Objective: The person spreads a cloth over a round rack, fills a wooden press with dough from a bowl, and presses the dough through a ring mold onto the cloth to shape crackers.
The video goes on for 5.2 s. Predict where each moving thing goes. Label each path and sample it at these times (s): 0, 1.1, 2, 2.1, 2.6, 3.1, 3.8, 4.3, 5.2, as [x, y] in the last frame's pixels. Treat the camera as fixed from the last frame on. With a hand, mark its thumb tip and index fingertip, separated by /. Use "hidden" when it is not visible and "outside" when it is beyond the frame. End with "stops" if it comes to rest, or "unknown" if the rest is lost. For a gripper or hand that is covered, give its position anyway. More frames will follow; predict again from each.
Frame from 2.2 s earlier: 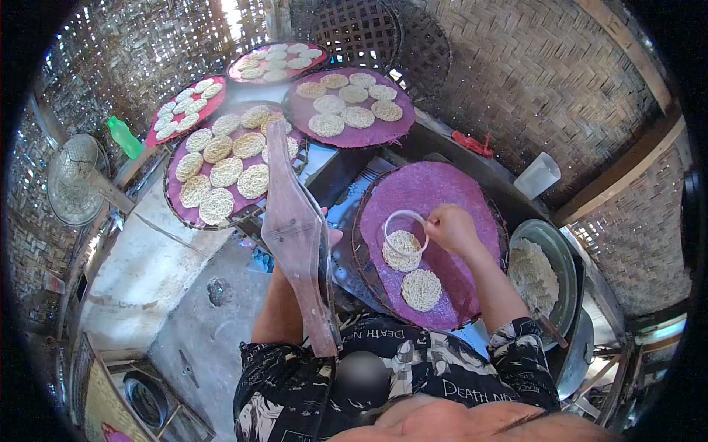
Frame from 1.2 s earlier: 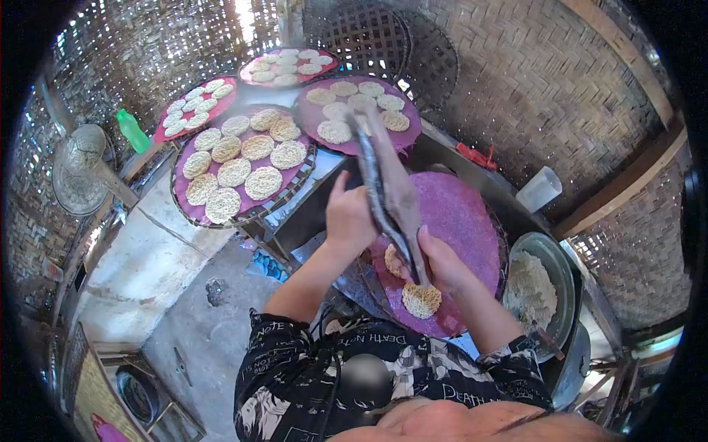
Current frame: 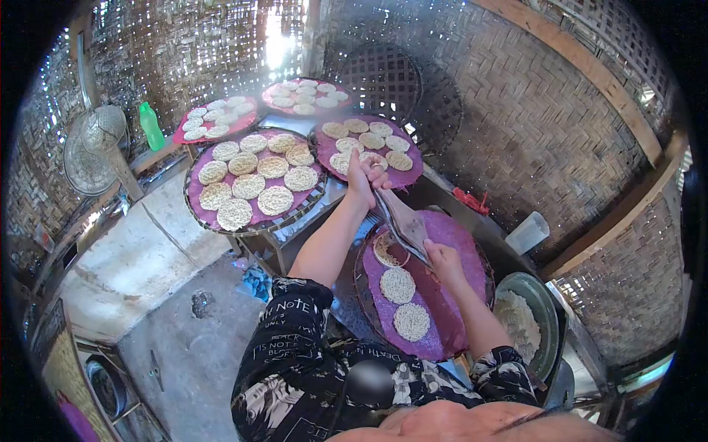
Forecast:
wooden press base with barrel: [396, 230] [502, 273] [560, 312] [561, 301] [555, 288] [551, 289] [534, 308] [516, 326] [517, 316]
wooden press plunger: [407, 221] [516, 263] [579, 328] [580, 318] [556, 318] [550, 325] [539, 338] [523, 342] [501, 347]
wooden spatula: [529, 375] [529, 375] [529, 375] [529, 375] [553, 362] [536, 367] [530, 376] [574, 350] [601, 329]
left hand: [352, 149]/[378, 159] [498, 275]/[495, 263] [569, 320]/[573, 312] [568, 305]/[569, 300] [557, 305]/[553, 290] [552, 312]/[545, 298] [540, 320]/[537, 304] [519, 329]/[525, 311] [530, 320]/[532, 305]
right hand: [428, 241]/[427, 262] [520, 285]/[515, 289] [583, 344]/[585, 341] [553, 339]/[558, 329] [558, 364]/[557, 365] [537, 366]/[537, 366] [531, 383]/[532, 382] [587, 363]/[584, 354] [606, 342]/[610, 339]

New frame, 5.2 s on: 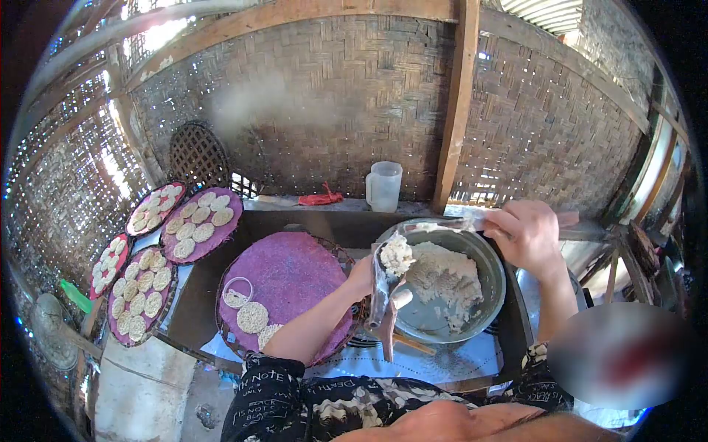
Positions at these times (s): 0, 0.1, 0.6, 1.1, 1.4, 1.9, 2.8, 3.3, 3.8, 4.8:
wooden press base with barrel: [384, 276] [388, 278] [383, 278] [382, 278] [381, 275] [388, 278] [391, 280] [391, 259] [398, 262] [350, 243]
wooden press plunger: [389, 315] [396, 313] [386, 318] [385, 316] [383, 318] [389, 317] [387, 321] [416, 285] [415, 293] [382, 290]
wooden spatula: [478, 224] [469, 234] [459, 250] [467, 248] [453, 247] [451, 245] [456, 248] [438, 258] [454, 257] [479, 292]
left hand: [400, 272]/[398, 254] [402, 275]/[403, 258] [401, 270]/[404, 255] [395, 275]/[397, 261] [395, 267]/[396, 259] [399, 277]/[394, 263] [397, 277]/[393, 268] [391, 241]/[403, 231] [398, 251]/[402, 238] [373, 254]/[374, 242]
right hand: [491, 236]/[493, 228] [483, 242]/[483, 233] [469, 258]/[471, 249] [475, 255]/[478, 243] [461, 251]/[465, 244] [458, 253]/[463, 246] [445, 264]/[449, 259] [443, 273]/[446, 269] [461, 266]/[469, 261] [472, 290]/[480, 289]

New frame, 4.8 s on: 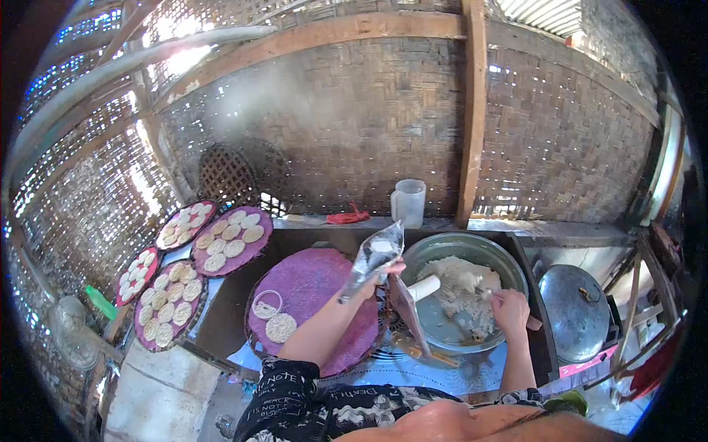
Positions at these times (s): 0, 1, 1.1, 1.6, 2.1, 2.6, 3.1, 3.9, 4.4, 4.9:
wooden press base with barrel: [376, 256] [252, 301] [253, 302] [214, 274] [240, 286] [237, 287] [249, 291] [241, 263] [207, 322] [204, 327]
wooden press plunger: [406, 301] [246, 289] [235, 289] [249, 255] [248, 266] [241, 270] [254, 278] [248, 249] [189, 316] [186, 322]
left hand: [397, 266]/[398, 255] [270, 320]/[263, 296] [267, 318]/[260, 291] [186, 267]/[200, 222] [199, 243]/[214, 230] [197, 251]/[207, 241] [214, 255]/[225, 250] [243, 271]/[246, 260] [207, 306]/[209, 301] [207, 313]/[209, 306]
right hand: [493, 299]/[501, 298] [261, 342]/[246, 287] [251, 342]/[236, 290] [254, 287]/[258, 289] [267, 275]/[277, 294] [258, 284]/[271, 297] [265, 292]/[282, 302] [250, 270]/[264, 268] [277, 295]/[286, 295] [275, 292]/[282, 291]

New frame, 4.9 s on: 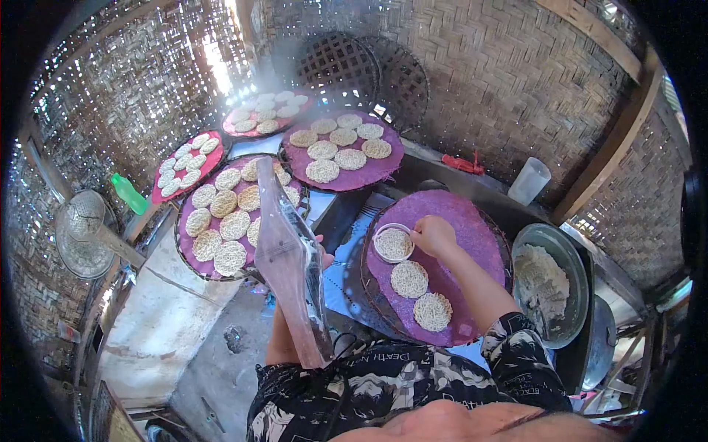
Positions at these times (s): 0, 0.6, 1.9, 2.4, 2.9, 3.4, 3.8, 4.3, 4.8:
white plastic ring mold: [394, 243] [393, 245] [468, 305] stops
wooden press base with barrel: [314, 265] [313, 272] [426, 303] [491, 295] [489, 301] [478, 288] [482, 301] [500, 271] [560, 301]
wooden press plunger: [285, 254] [283, 260] [405, 284] [513, 284] [505, 292] [492, 277] [496, 298] [513, 259] [603, 318]
left hand: [325, 247]/[327, 236] [317, 258]/[317, 243] [426, 281]/[423, 270] [485, 235]/[499, 231] [446, 216]/[471, 223] [424, 202]/[450, 210] [434, 222]/[457, 237] [508, 276]/[505, 254] [545, 305]/[547, 296]
right hand: [414, 236]/[418, 235] [412, 236]/[418, 232] [493, 298]/[498, 299] [532, 305]/[497, 326] [528, 302]/[516, 328] [512, 292]/[508, 310] [517, 311]/[514, 329] [532, 284]/[517, 296] [587, 316]/[610, 300]

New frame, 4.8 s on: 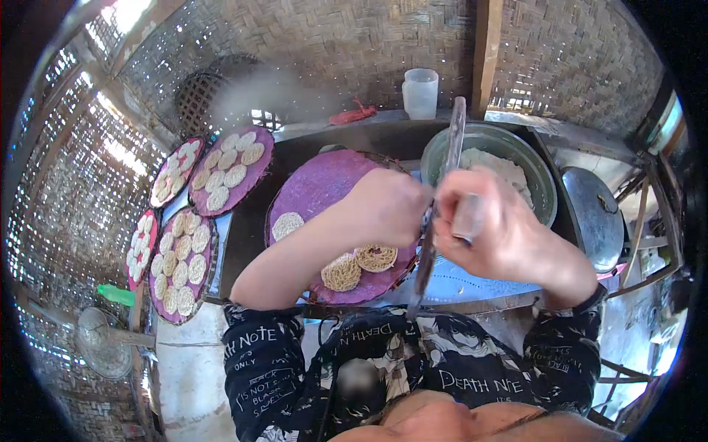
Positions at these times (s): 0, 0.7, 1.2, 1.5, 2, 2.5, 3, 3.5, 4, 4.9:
wooden press base with barrel: [436, 210] [383, 155] [377, 152] [376, 160] [369, 188] [442, 195] [456, 203] [442, 186] [459, 193] [429, 174]
wooden press plunger: [467, 215] [464, 134] [445, 165] [443, 173] [443, 197] [460, 222] [456, 250] [446, 236] [451, 242] [441, 229]
wooden spatula: [501, 225] [522, 219] [515, 172] [499, 180] [511, 204] [546, 192] [545, 168] [543, 159] [537, 160] [537, 140]
left hand: [410, 224]/[412, 212] [415, 142]/[400, 129] [406, 162]/[388, 143] [408, 175]/[387, 156] [416, 201]/[392, 180] [449, 203]/[437, 176] [467, 204]/[461, 185] [455, 178]/[457, 172] [470, 192]/[461, 185] [445, 158]/[452, 155]
right hand: [445, 222]/[446, 188] [481, 192]/[483, 165] [528, 189]/[523, 179] [512, 191]/[506, 183] [508, 209]/[507, 205] [558, 197]/[552, 211] [549, 172]/[544, 163] [554, 167]/[553, 156] [522, 177]/[519, 169] [543, 150]/[550, 138]

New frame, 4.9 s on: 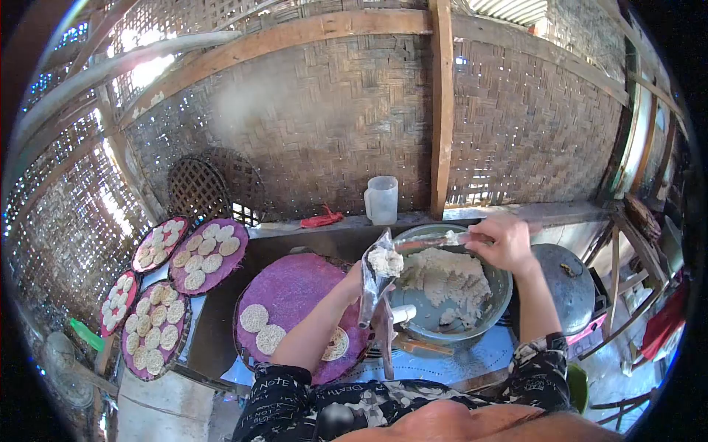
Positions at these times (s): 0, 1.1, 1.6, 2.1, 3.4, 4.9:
wooden press base with barrel: [376, 276] [381, 275] [384, 274] [407, 270] [406, 262] [251, 267]
wooden press plunger: [387, 323] [391, 319] [392, 315] [425, 304] [416, 308] [290, 318]
wooden spatula: [456, 239] [448, 242] [450, 247] [425, 258] [466, 260] [477, 291]
left hand: [389, 262]/[398, 258] [388, 268]/[390, 264] [393, 267]/[392, 260] [403, 259]/[408, 251] [411, 250]/[418, 246] [258, 285]/[252, 279]
right hand: [472, 244]/[477, 232] [466, 244]/[468, 234] [461, 251]/[466, 242] [439, 273]/[440, 268] [467, 268]/[473, 266] [477, 299]/[476, 298]

